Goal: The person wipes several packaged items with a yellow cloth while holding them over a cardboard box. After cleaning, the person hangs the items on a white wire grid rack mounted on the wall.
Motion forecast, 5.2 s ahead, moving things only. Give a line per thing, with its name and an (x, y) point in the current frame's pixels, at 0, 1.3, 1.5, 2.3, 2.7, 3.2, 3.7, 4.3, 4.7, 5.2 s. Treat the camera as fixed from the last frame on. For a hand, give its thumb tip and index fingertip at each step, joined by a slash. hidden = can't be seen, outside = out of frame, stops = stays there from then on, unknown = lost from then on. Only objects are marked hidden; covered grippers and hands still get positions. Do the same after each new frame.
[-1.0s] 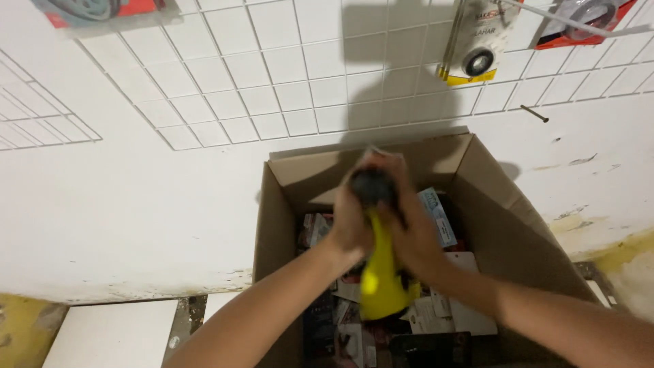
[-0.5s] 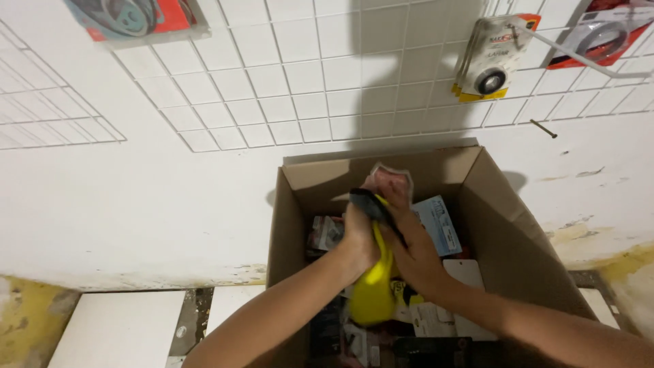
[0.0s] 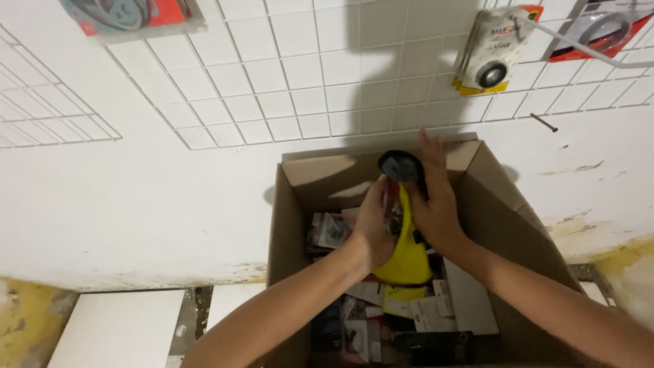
yellow cloth with black trim: (405, 235) (389, 251) (407, 249) (387, 241) (429, 169) (412, 203) (371, 238) (402, 209) (405, 207) (386, 241)
stack of red blister packs: (391, 204) (393, 182) (393, 178) (401, 193) (405, 202) (393, 170) (402, 170) (398, 168) (393, 167) (382, 180)
left hand: (383, 171)/(400, 179) (372, 165)/(407, 169) (379, 159)/(420, 173) (381, 171)/(417, 177) (414, 180)/(420, 175) (382, 151)/(416, 159) (377, 154)/(406, 157) (378, 159)/(422, 165) (364, 158)/(408, 159) (337, 156)/(376, 137)
right hand: (405, 179)/(405, 149) (397, 190)/(387, 158) (406, 192)/(402, 155) (390, 217)/(398, 196) (453, 149)/(443, 158) (408, 190)/(412, 184) (382, 220)/(390, 213) (412, 191)/(418, 181) (411, 190)/(418, 178) (394, 231)/(404, 217)

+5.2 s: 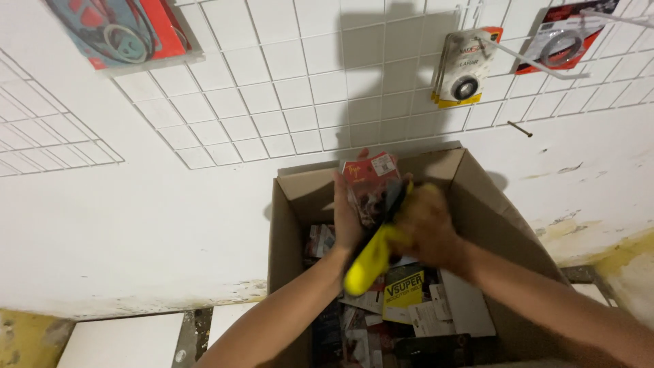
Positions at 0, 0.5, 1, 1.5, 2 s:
yellow cloth with black trim: (378, 247) (391, 236) (372, 267) (412, 329) (412, 329)
stack of red blister packs: (372, 190) (373, 197) (366, 183) (418, 163) outside
left hand: (328, 170)/(364, 150) (350, 167)/(376, 167) (326, 154)/(365, 144) (406, 141)/(404, 157) outside
right hand: (387, 239)/(395, 225) (392, 228)/(397, 212) (372, 248)/(379, 228) (420, 199)/(412, 156) outside

